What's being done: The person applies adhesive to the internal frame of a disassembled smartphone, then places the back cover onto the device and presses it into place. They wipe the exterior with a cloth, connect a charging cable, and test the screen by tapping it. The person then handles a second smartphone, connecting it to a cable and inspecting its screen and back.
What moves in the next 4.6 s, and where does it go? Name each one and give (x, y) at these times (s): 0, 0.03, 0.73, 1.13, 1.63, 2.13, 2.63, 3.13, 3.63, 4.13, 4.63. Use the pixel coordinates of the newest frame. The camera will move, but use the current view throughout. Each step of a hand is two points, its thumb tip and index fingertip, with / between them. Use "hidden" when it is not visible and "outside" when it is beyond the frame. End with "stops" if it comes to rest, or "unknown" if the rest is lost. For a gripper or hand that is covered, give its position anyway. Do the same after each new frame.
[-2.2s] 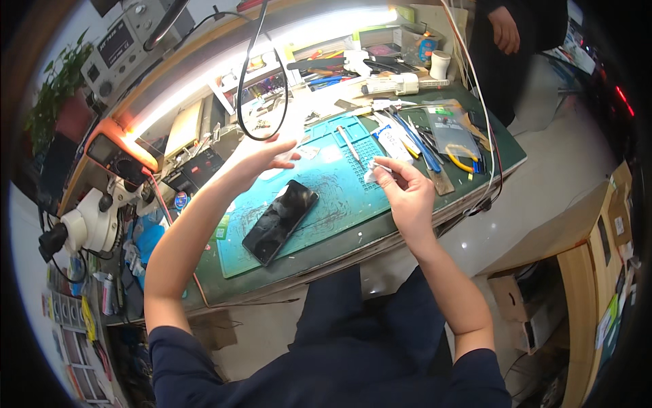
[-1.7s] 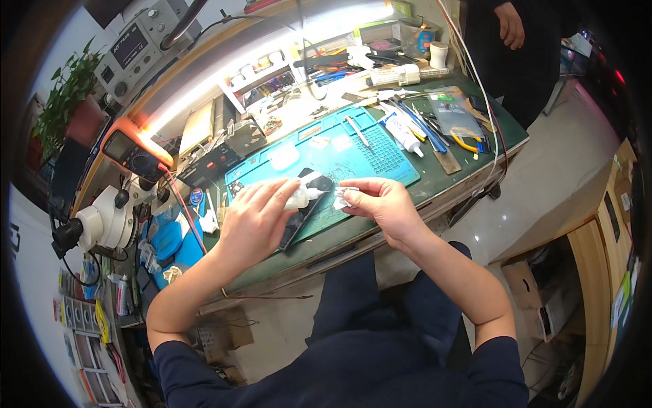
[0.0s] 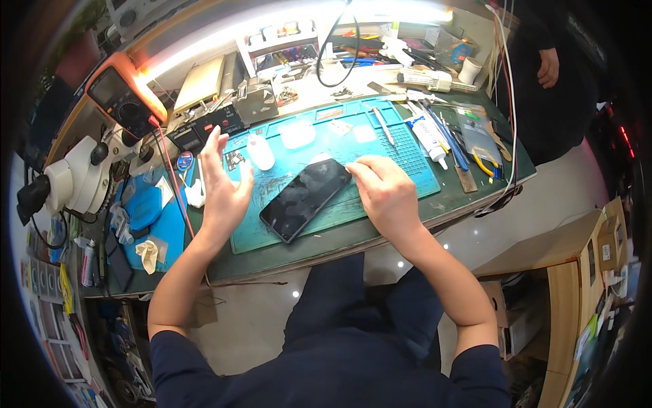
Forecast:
small white wiping cloth: (349, 167) (345, 169) (324, 192) (311, 206) (307, 210) (285, 235) (278, 224) (271, 215) (290, 191) (309, 169) (327, 149)
left hand: (248, 166)/(216, 128) (244, 172)/(217, 132) (253, 212)/(275, 170) (256, 213)/(274, 172) (254, 211)/(274, 169) (255, 209)/(272, 166) (227, 186)/(228, 141) (226, 184)/(224, 139) (228, 188)/(229, 143) (253, 213)/(271, 172) (251, 212)/(271, 172)
right hand: (359, 175)/(355, 166) (358, 179)/(351, 169) (330, 230)/(318, 210) (325, 236)/(311, 214) (321, 239)/(304, 218) (313, 248)/(290, 229) (306, 247)/(282, 233) (294, 224)/(272, 214) (300, 211)/(278, 196) (335, 183)/(311, 170) (358, 168)/(334, 154)

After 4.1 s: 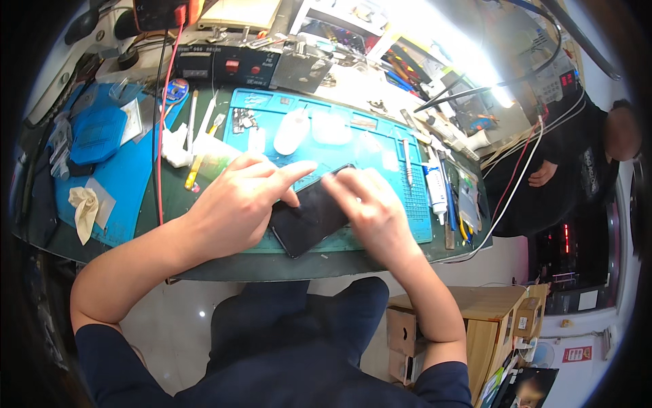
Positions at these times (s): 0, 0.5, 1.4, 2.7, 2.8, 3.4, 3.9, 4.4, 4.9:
small white wiping cloth: (334, 174) (357, 160) hidden hidden hidden hidden hidden (416, 190) (406, 188)
left hand: (256, 201)/(311, 166) (257, 199)/(312, 167) (251, 179)/(300, 141) (253, 188)/(302, 156) (252, 187)/(302, 157) (256, 180)/(302, 149) (263, 174)/(303, 141) (297, 183)/(303, 151) (312, 213)/(289, 168)
right hand: (353, 201)/(336, 177) (377, 194)/(364, 170) (341, 234)/(328, 211) (359, 239)/(354, 216) (366, 228)/(360, 206) (336, 214)/(320, 192) (333, 231)/(311, 207) (427, 198)/(423, 183) (416, 201)/(414, 182)

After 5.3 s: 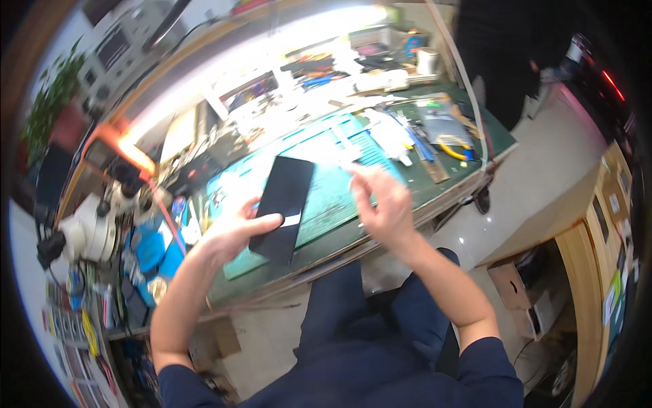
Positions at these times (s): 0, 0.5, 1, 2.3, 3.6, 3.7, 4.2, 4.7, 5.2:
black smartphone: (282, 208) (328, 217) (314, 180) (317, 177) (301, 193) (305, 200) (319, 195) stops
white multi-head charging cable: (484, 168) (451, 197) (459, 204) (465, 190) (473, 197) (474, 199) (462, 203) stops
left hand: (278, 220)/(274, 198) (326, 231)/(326, 209) (307, 190)/(308, 175) (309, 177)/(316, 171) (298, 194)/(300, 189) (297, 200)/(302, 194) (308, 195)/(309, 191) (258, 189)/(261, 183) (231, 205)/(235, 194)
right hand: (363, 188)/(357, 173) (452, 213)/(442, 210) (477, 285)/(477, 282) (353, 224)/(348, 221) (372, 253)/(376, 227) (379, 254)/(381, 233) (413, 279)/(412, 271) (425, 276)/(424, 271) (566, 284)/(577, 266)

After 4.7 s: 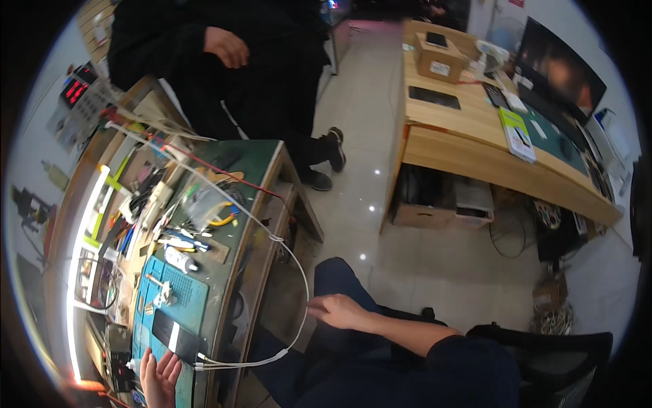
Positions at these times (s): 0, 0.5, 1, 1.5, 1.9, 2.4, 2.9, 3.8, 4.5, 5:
smartphone with orange back: (436, 40) (436, 40) (436, 40) (436, 40) (436, 45) (429, 23) (314, 277) (176, 388) (169, 373) (192, 398)
left hand: (149, 355)/(152, 347) (149, 375)/(146, 365) (156, 364)/(145, 354) (212, 343)/(199, 332) (227, 368)/(213, 364) (297, 375)/(277, 379) (352, 365)/(316, 337) (164, 404)/(159, 374) (149, 382)/(153, 353) outside/(188, 374)
right hand: (311, 311)/(311, 305) (450, 191)/(445, 167) (516, 176)/(517, 161) (453, 46)/(466, 55) (424, 46)/(432, 47) (431, 37)/(436, 33) (353, 301)/(309, 233) (156, 258)/(157, 250) (150, 262)/(149, 250) (141, 256)/(144, 247)

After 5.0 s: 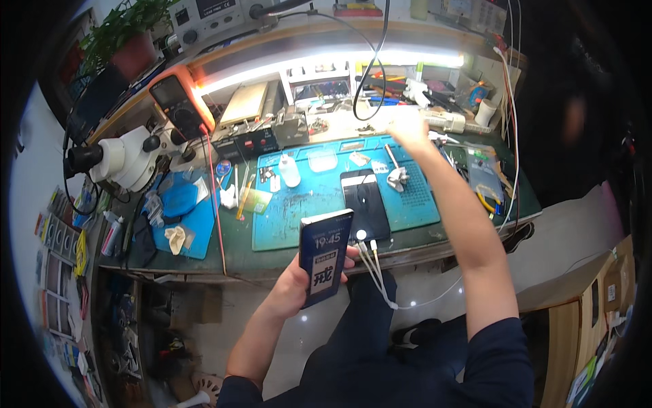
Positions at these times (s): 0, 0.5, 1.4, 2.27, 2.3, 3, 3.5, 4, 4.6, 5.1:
smartphone with orange back: (324, 257) (355, 309) (346, 321) (335, 307) (334, 307) (333, 310) (314, 298) (272, 197) (254, 204) (258, 204)
SIM ejector pin: hidden (404, 289) (399, 309) (358, 344) (357, 343) (352, 348) (373, 343) (418, 183) hidden hidden
left hand: (294, 264)/(343, 238) (367, 338)/(362, 288) (352, 320)/(369, 299) (314, 293)/(354, 294) (314, 293)/(353, 294) (316, 298)/(349, 297) (289, 289)/(317, 276) (226, 205)/(269, 169) (211, 221)/(241, 176) (213, 223)/(244, 176)
right hand: (386, 125)/(393, 123) (412, 291)/(410, 280) (402, 315)/(404, 307) (360, 351)/(370, 356) (360, 350)/(371, 356) (358, 351)/(369, 358) (374, 350)/(381, 351) (421, 188)/(422, 181) (294, 241)/(290, 235) (295, 242)/(293, 238)

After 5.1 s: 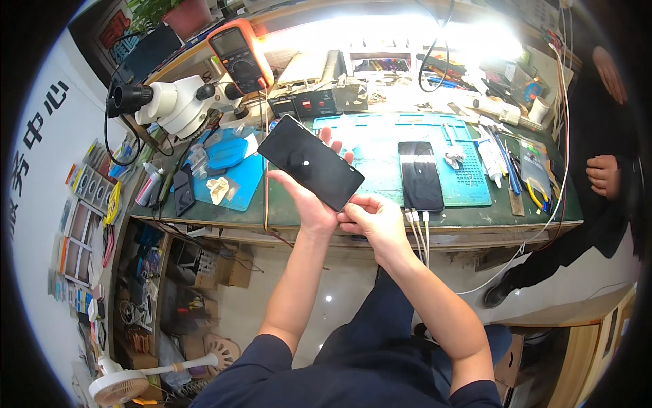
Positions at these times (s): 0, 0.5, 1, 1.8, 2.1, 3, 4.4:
smartphone with orange back: (311, 163) (308, 165) (306, 170) (309, 172) (308, 172) (303, 184) (304, 208)
small black SIM tray: (339, 213) (339, 209) (338, 206) (365, 178) (375, 168) (342, 217) hidden
left hand: (263, 172)/(301, 131) (264, 170)/(302, 135) (264, 174)/(300, 140) (268, 174)/(300, 143) (267, 174)/(298, 144) (257, 187)/(292, 148) (265, 201)/(306, 171)
right hand: (346, 204)/(344, 200) (349, 203)/(343, 199) (344, 203)/(341, 201) (386, 192)/(378, 191) (379, 171)/(377, 169) (349, 219)/(339, 217) (329, 252)/(332, 247)

